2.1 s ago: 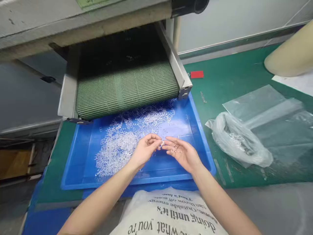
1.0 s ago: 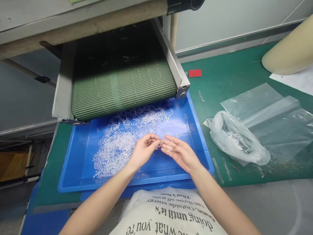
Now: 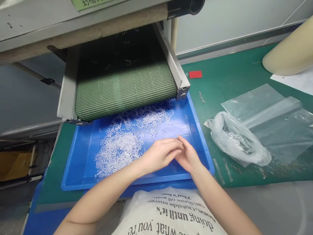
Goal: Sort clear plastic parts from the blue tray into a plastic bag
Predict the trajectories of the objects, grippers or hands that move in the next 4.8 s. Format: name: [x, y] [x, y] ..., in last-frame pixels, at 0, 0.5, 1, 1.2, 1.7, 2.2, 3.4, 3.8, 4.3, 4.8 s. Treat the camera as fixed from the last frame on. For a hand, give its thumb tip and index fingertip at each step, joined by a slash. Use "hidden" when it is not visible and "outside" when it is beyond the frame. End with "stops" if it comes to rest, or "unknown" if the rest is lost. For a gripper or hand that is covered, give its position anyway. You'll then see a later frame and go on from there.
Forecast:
handful of clear plastic parts: [182, 151] [193, 152] [194, 154] [195, 153] [199, 157] [194, 155] [198, 154] [205, 158] [203, 157] [196, 154]
left hand: [180, 150]/[187, 152] [161, 150]/[157, 146] [162, 148]/[165, 148] [165, 146]/[168, 147] [166, 133]/[165, 131] [164, 131]/[164, 131] [162, 136]/[163, 135] [169, 137]/[170, 137] [177, 136]/[179, 137] [172, 136]/[174, 137]
right hand: [178, 137]/[174, 141] [192, 142]/[191, 145] [194, 144]/[193, 144] [197, 144]/[195, 142] [198, 147]/[196, 146] [193, 146]/[190, 143] [199, 145]/[198, 147] [204, 149]/[204, 150] [202, 147]/[201, 148] [195, 144]/[194, 145]

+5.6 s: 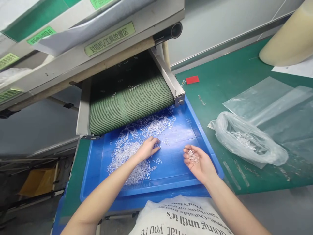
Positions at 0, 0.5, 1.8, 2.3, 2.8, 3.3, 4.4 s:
handful of clear plastic parts: [193, 156] [192, 157] [190, 156] [200, 163] [192, 163] [190, 163] [187, 160]
left hand: [159, 148]/[159, 144] [160, 149]/[160, 144] [174, 157]/[174, 155] [160, 152]/[164, 150] [166, 151]/[167, 152] [173, 148]/[176, 141] [169, 146]/[170, 145]
right hand: [189, 146]/[187, 147] [189, 148]/[186, 148] [180, 151]/[180, 155] [200, 157]/[201, 159] [186, 151]/[182, 150] [185, 148]/[181, 153] [181, 146]/[176, 147]

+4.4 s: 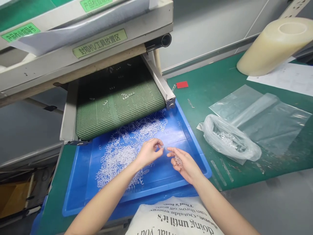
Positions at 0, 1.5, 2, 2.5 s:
left hand: [161, 149]/[162, 147] [158, 142]/[158, 143] unknown
right hand: [173, 148]/[168, 148] [179, 145]/[175, 147] unknown

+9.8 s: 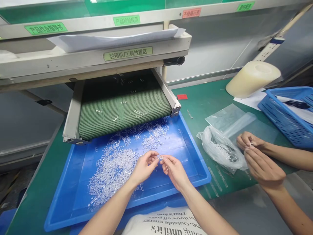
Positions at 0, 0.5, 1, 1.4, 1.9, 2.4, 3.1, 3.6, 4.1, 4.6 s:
handful of clear plastic parts: [167, 168] [171, 167] [177, 166] [173, 166] [169, 169] [169, 167] [170, 163] [172, 164] [167, 168] [170, 168]
left hand: [158, 159]/[158, 156] [150, 155]/[152, 151] [157, 163]/[157, 160] [154, 159]/[156, 160] [163, 162]/[165, 161] [165, 163]/[165, 161] [160, 152]/[159, 149] [150, 154]/[152, 155] [159, 155]/[160, 155] [161, 155]/[162, 155]
right hand: [163, 158]/[161, 157] [169, 157]/[170, 160] [174, 153]/[176, 160] [169, 154]/[167, 153] [165, 154]/[162, 158] [179, 153]/[181, 160] [169, 151]/[164, 153] [169, 155]/[165, 153] [163, 155]/[160, 157] [165, 156]/[161, 157]

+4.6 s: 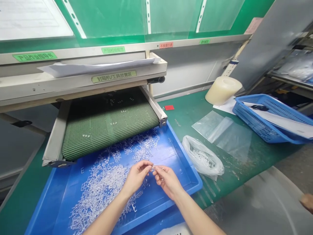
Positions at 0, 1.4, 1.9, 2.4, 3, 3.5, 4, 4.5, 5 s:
right hand: [155, 167]/[153, 169] [214, 151]/[211, 146] unknown

